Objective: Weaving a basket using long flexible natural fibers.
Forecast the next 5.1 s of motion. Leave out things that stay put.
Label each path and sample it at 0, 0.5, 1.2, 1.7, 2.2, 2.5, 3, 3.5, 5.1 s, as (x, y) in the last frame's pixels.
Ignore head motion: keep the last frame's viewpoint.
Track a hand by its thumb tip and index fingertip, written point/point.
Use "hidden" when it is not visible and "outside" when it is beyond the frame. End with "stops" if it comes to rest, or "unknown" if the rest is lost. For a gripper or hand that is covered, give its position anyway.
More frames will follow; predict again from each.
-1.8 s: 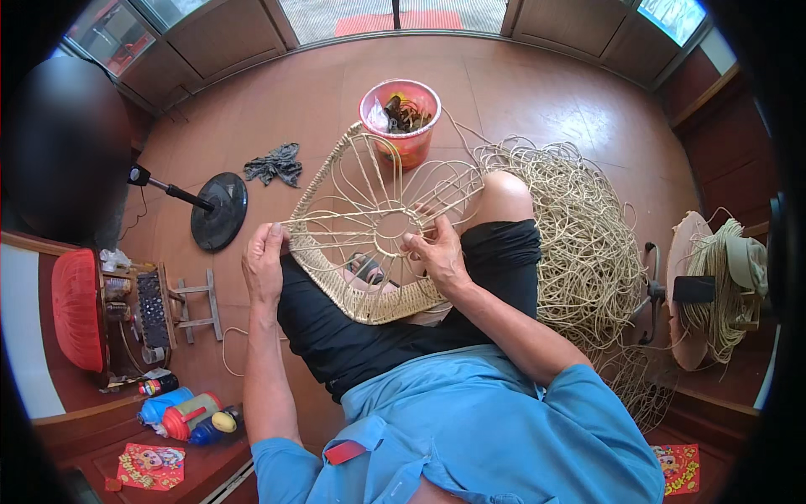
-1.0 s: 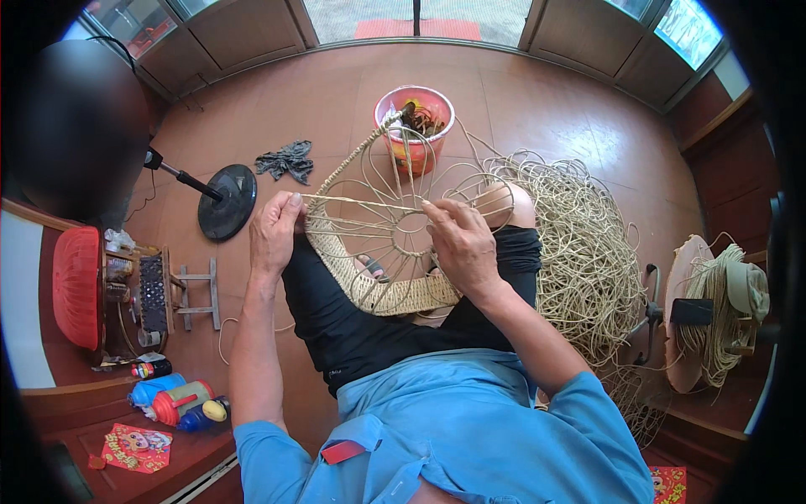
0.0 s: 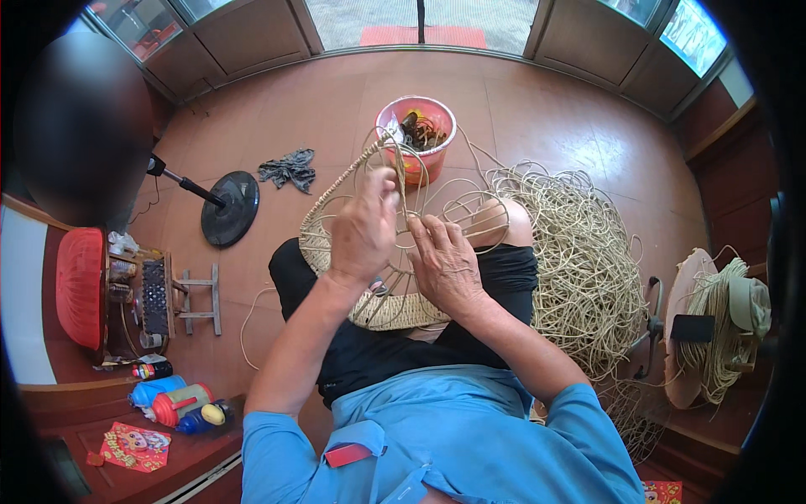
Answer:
partly woven wire-frame basket: (401, 233) (402, 232) (392, 238) (389, 235) (387, 241) (385, 240) (380, 238) stops
long tan fiber strand: (390, 170) (400, 174) (315, 202) (338, 182) (360, 215) (361, 261) (307, 227) (329, 222) (325, 307)
left hand: (392, 188)/(387, 172) (409, 204)/(402, 194) (305, 211)/(301, 199) (333, 179)/(327, 183) (371, 224)/(360, 226) (358, 269)/(353, 263) (290, 237)/(285, 226) (322, 249)/(331, 232) (317, 301)/(306, 271)
right hand: (418, 256)/(414, 217) (419, 254)/(414, 218) (415, 260)/(393, 227) (420, 259)/(395, 224) (417, 258)/(393, 226) (406, 255)/(392, 234) (384, 243)/(397, 237) (387, 241)/(399, 237) (389, 245)/(386, 192)

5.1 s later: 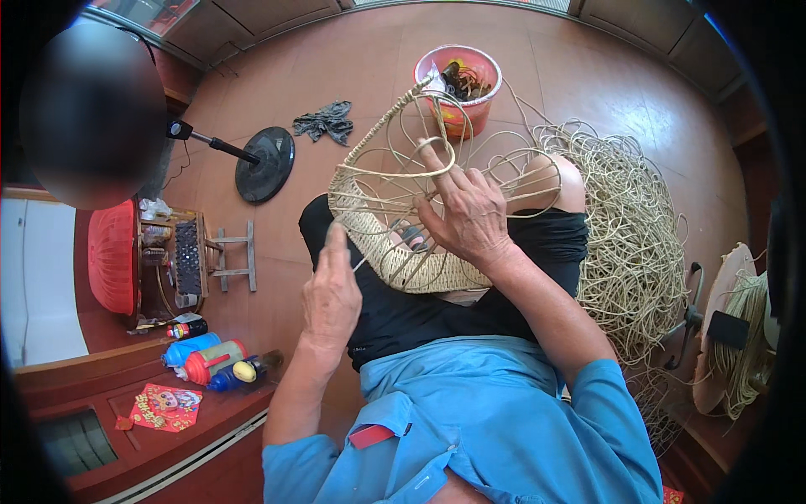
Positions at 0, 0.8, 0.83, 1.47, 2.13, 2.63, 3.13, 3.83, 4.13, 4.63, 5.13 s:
long tan fiber strand: (358, 265) (261, 340) (260, 342) (358, 258) (221, 331) (327, 284) (363, 285) (352, 289) (352, 287) (348, 286) (322, 255)
left hand: (350, 259)/(338, 226) (259, 341)/(259, 346) (257, 343)/(257, 348) (354, 221)/(342, 228) (206, 381)/(205, 389) (385, 252)/(379, 239) (437, 260)/(438, 255) (428, 267)/(427, 264) (426, 268)/(426, 265) (416, 261)/(418, 258) (383, 230)/(385, 222)
right hand: (429, 200)/(425, 142) (425, 195)/(437, 124) (424, 197)/(434, 128) (431, 199)/(430, 132) (425, 199)/(422, 136) (429, 197)/(421, 158) (433, 212)/(430, 173) (438, 206)/(430, 179) (435, 202)/(431, 180) (430, 214)/(433, 176) (432, 205)/(437, 178)

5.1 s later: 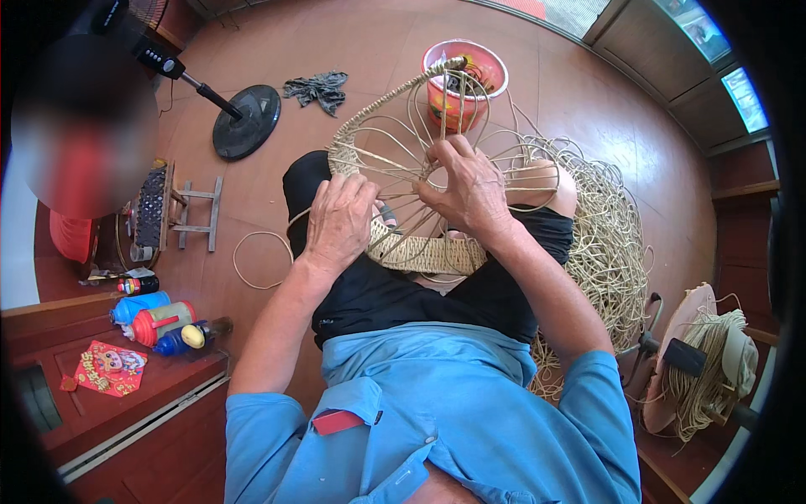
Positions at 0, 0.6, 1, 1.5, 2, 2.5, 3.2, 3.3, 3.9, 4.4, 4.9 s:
partly woven wire-frame basket: (421, 173) (419, 174) (420, 175) (422, 174) (422, 174) (423, 175) (424, 176) (424, 174) (418, 177) (471, 100) (527, 82)
long tan fiber strand: (300, 217) (334, 187) (332, 188) (331, 185) (329, 185) (327, 186) (321, 199) (321, 199) (321, 199) (375, 190) (230, 254)
left hand: (370, 200)/(373, 193) (428, 238)/(428, 234) (381, 235)/(387, 228) (387, 240)/(392, 229) (391, 237)/(390, 232) (444, 245)/(439, 242) (490, 256)/(488, 249) (488, 260)/(487, 252) (487, 258)/(482, 255) (400, 235)/(396, 232) (197, 257)/(207, 252)
right hand: (426, 184)/(436, 159) (426, 191)/(436, 161) (425, 201)/(435, 161) (425, 200)/(436, 161) (425, 199)/(434, 160) (423, 202)/(434, 160) (448, 185)/(434, 161) (459, 185)/(439, 153) (430, 180)/(398, 162) (489, 82)/(482, 67) (550, 72)/(557, 49)

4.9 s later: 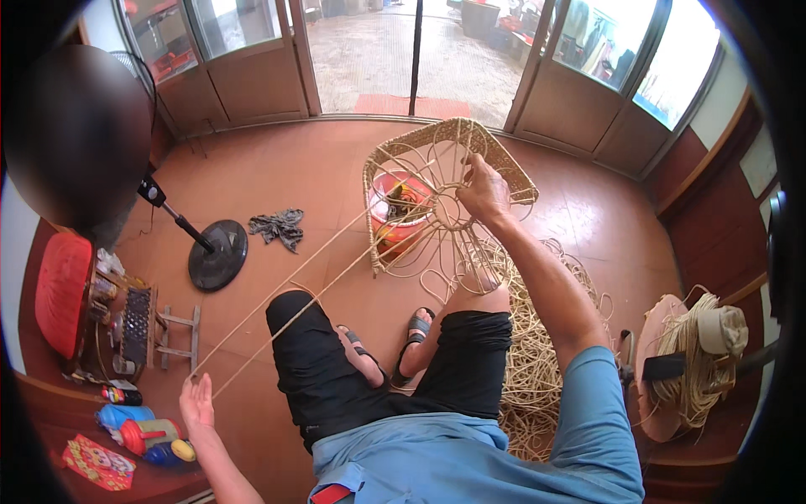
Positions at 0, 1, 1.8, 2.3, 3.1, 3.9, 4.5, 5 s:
partly woven wire-frame basket: (447, 202) (372, 252) (378, 303) (377, 299) (373, 296) (377, 292) (370, 293) (371, 290)
long tan fiber strand: (214, 378) (285, 259) (312, 317) (313, 306) (343, 250) (360, 239) (346, 285) (302, 284)
left hand: (185, 377)/(193, 374) (282, 268)/(280, 260) (334, 326)/(336, 326) (315, 307)/(315, 311) (340, 233)/(333, 232) (372, 263)/(363, 253) (351, 302)/(344, 289) (293, 293)/(291, 285)
right hand: (464, 187)/(468, 163) (382, 262)/(391, 254) (390, 328)/(394, 318) (404, 339)/(405, 318) (378, 332)/(380, 278) (378, 329)/(377, 281) (389, 312)/(376, 286) (387, 313)/(360, 294)

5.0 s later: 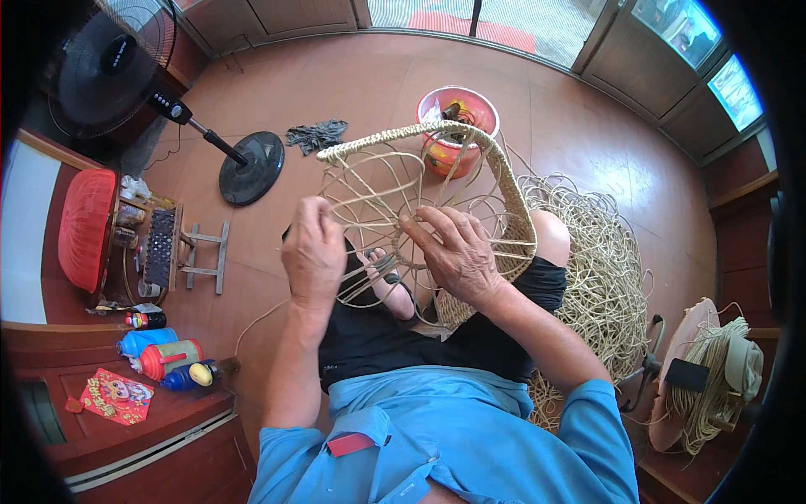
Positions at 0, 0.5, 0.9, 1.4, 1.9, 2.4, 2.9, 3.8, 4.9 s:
long tan fiber strand: (338, 203) (342, 130) (357, 174) (369, 191) (366, 249) (317, 216) (349, 209) (336, 262) (210, 356)
left hand: (326, 213)/(324, 204) (327, 137)/(329, 138) (367, 192)/(355, 185) (375, 205)/(364, 203) (354, 260)/(352, 252) (294, 203)/(287, 191) (352, 236)/(361, 218) (362, 299)/(352, 299) (184, 367)/(187, 366)
right hand: (433, 246)/(405, 220) (428, 243)/(406, 212) (428, 244)/(407, 215) (429, 239)/(410, 215) (403, 240)/(406, 220) (396, 225)/(413, 200) (396, 225)/(414, 201) (399, 226)/(417, 199) (396, 228)/(416, 156)

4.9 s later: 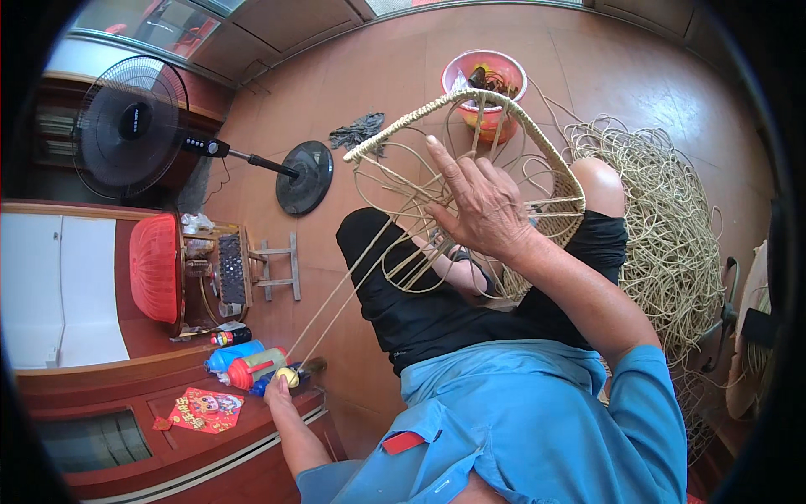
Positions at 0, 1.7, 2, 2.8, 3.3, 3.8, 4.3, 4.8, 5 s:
long tan fiber strand: (296, 359) (459, 290) (453, 290) (436, 295) (383, 274) (394, 240) stops
left hand: (271, 373)/(275, 372) (463, 314)/(461, 310) (451, 315)/(448, 313) (432, 312)/(428, 310) (379, 283)/(378, 279) (401, 268)/(402, 257) (397, 267)/(399, 262) (405, 264)/(402, 258) (427, 272)/(427, 267)
right hand: (438, 208)/(435, 133) (454, 217)/(441, 154) (447, 215)/(441, 152) stops

